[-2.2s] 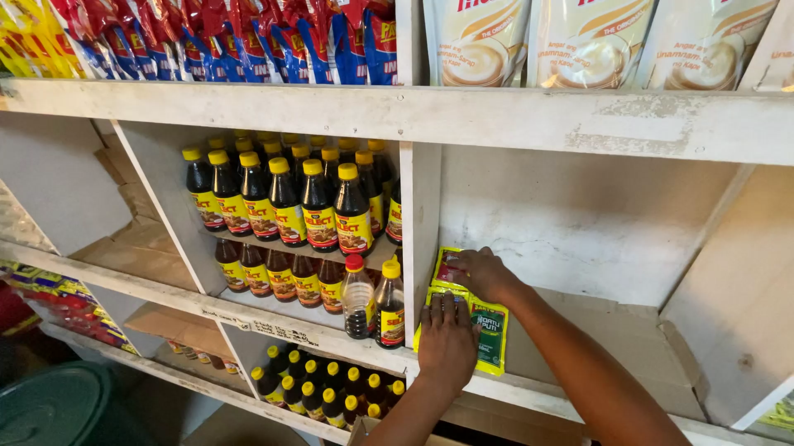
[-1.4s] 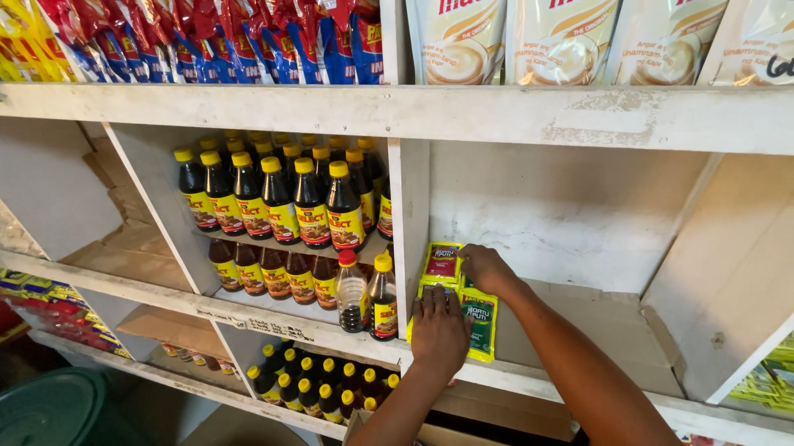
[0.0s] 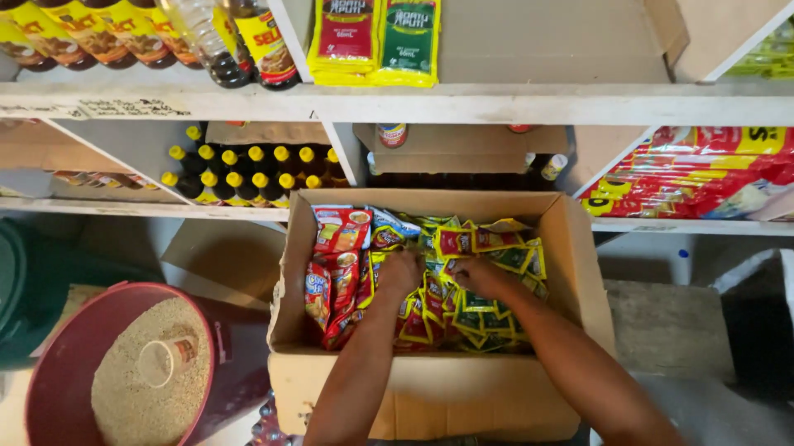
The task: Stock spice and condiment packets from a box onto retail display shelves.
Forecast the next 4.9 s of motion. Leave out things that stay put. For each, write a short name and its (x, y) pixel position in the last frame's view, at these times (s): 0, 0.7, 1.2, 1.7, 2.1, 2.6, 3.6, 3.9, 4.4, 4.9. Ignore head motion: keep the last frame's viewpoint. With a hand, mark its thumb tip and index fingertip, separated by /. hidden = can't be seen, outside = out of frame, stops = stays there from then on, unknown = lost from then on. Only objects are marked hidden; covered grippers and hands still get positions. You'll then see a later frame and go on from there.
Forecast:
green Datu Puti sachet with yellow border: hidden hidden (457, 287) (450, 253) (460, 251) (472, 249) (518, 45) outside (453, 4) (450, 1)
left hand: (422, 258)/(418, 255) (430, 261)/(429, 260) (446, 274)/(444, 270) (448, 250)/(446, 251) (472, 267)/(468, 260) (489, 280)/(469, 259) (510, 102)/(497, 76) (485, 37)/(487, 14) (495, 72)/(478, 42) (509, 71)/(474, 41)
right hand: (454, 277)/(452, 274) (482, 291)/(487, 277) (464, 283)/(479, 245) (458, 257)/(468, 223) (466, 232)/(472, 230) (482, 218)/(488, 225) outside/(524, 11) outside outside (445, 11)/outside

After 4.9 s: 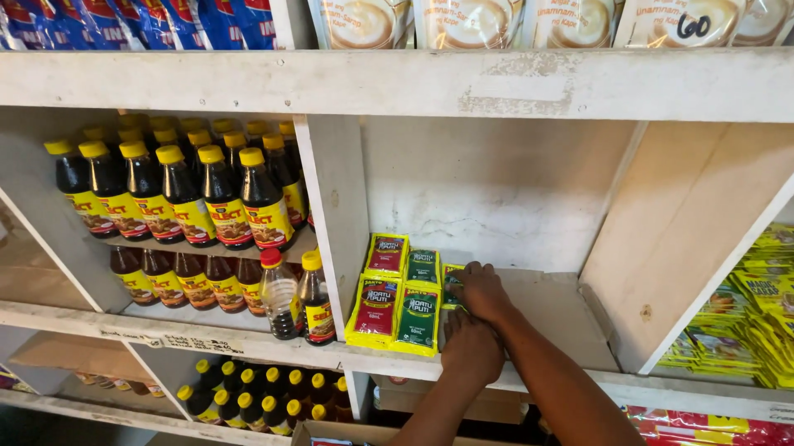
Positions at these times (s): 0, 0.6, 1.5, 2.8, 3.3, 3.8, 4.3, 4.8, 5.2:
green Datu Puti sachet with yellow border: hidden hidden hidden outside outside outside (474, 335) (454, 313) (448, 314)
left hand: (499, 342)/(471, 314) (499, 349)/(470, 321) outside outside outside outside (467, 377)/(470, 386) (462, 356)/(471, 354) (498, 357)/(476, 327)
right hand: (449, 289)/(452, 274) (449, 289)/(451, 273) outside outside outside outside (477, 314)/(483, 324) (454, 285)/(456, 292) (450, 294)/(453, 290)

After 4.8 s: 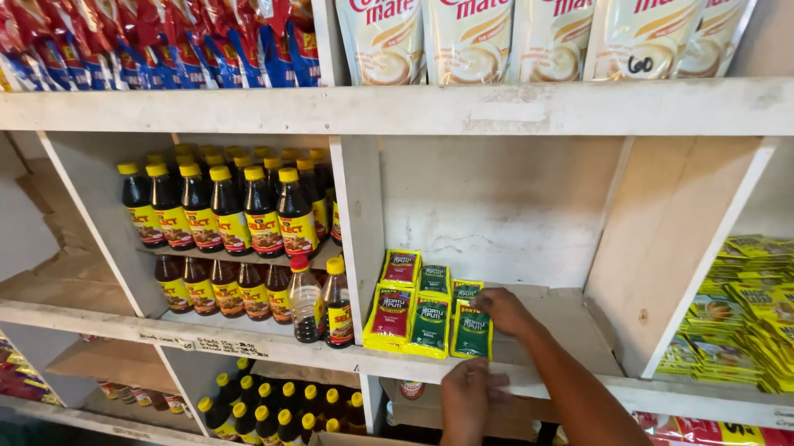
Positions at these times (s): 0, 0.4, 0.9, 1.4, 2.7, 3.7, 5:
left hand: (481, 365)/(490, 363) (516, 364)/(494, 336) (518, 359)/(495, 352) (520, 361)/(498, 360) outside outside outside
right hand: (472, 302)/(473, 309) (467, 309)/(470, 305) (468, 305)/(472, 306) (468, 310)/(473, 307) outside outside outside

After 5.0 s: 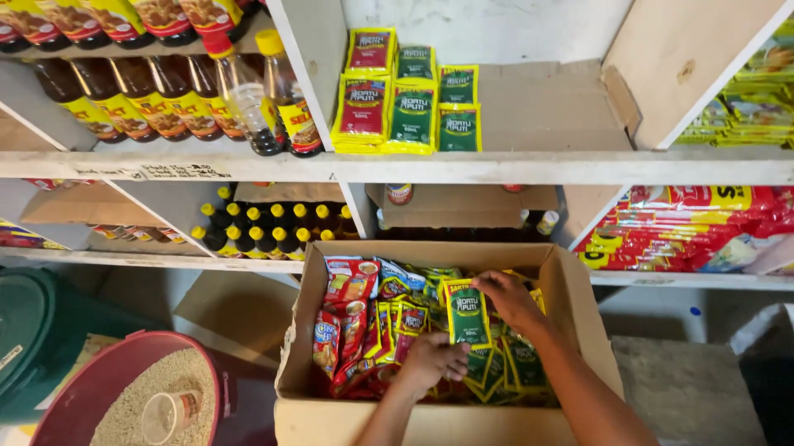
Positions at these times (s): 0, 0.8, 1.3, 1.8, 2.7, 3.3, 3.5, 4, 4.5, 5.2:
green Datu Puti sachet with yellow border: (466, 313) (468, 240) (473, 93) (452, 85) (437, 88) (433, 87) (440, 78) stops
left hand: (467, 348)/(467, 352) (449, 270)/(461, 286) (456, 118)/(475, 126) (459, 112)/(460, 101) (480, 126)/(448, 99) (476, 114)/(450, 82) (468, 182)/(469, 160) (443, 312)/(442, 296) (458, 350)/(453, 346) (463, 358)/(463, 339)
right hand: (476, 282)/(474, 289) (483, 200)/(481, 210) (483, 44)/(482, 61) (465, 51)/(464, 63) (438, 82)/(438, 79) (449, 61)/(441, 57) (469, 93)/(467, 108) (463, 304)/(467, 303) (476, 344)/(479, 345) (463, 344)/(468, 336)

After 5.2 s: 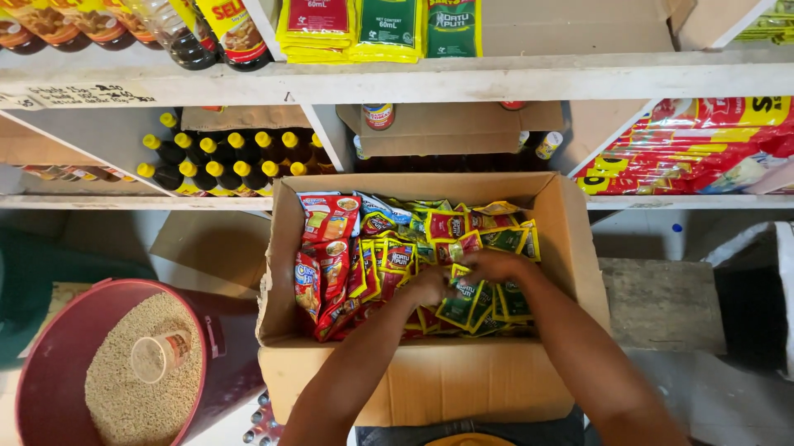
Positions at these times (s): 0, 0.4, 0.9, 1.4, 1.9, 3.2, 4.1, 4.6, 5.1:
green Datu Puti sachet with yellow border: (460, 297) (464, 288) (460, 270) (456, 238) (476, 146) (444, 29) (440, 33) stops
left hand: (461, 298)/(461, 279) (462, 302)/(462, 289) (458, 285)/(461, 271) (448, 249)/(453, 243) (448, 151)/(466, 156) (455, 114)/(453, 66) (499, 99)/(464, 57) (506, 97)/(470, 51) (507, 98)/(471, 58)
right hand: (461, 285)/(466, 277) (455, 266)/(461, 271) (464, 257)/(457, 254) (472, 228)/(467, 230) (501, 129)/(493, 132) (465, 14)/(467, 20) (456, 31)/(450, 20) (488, 3)/outside (492, 18)/(467, 4)

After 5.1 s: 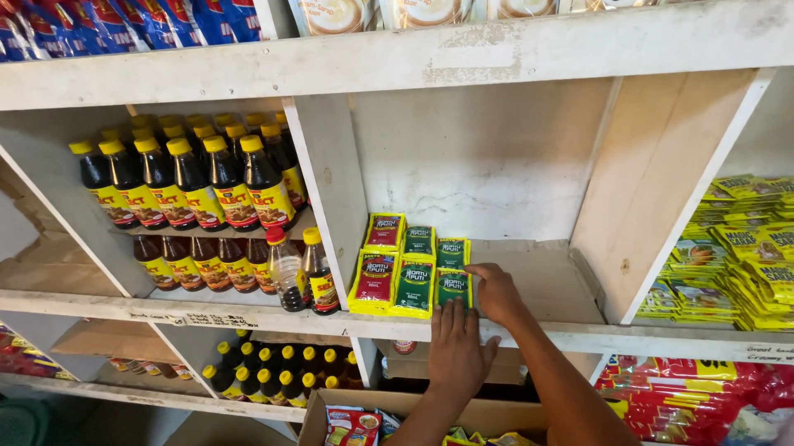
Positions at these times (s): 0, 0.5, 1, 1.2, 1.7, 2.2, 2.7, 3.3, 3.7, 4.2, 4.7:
left hand: (496, 338)/(470, 309) (498, 339)/(469, 305) (496, 337)/(467, 304) (496, 337)/(468, 304) (496, 336)/(468, 303) (495, 357)/(481, 323) outside outside outside outside outside
right hand: (485, 280)/(468, 270) (479, 266)/(476, 263) (465, 256)/(472, 258) (466, 255)/(473, 258) (474, 249)/(479, 255) (492, 245)/(492, 245) outside outside outside outside outside

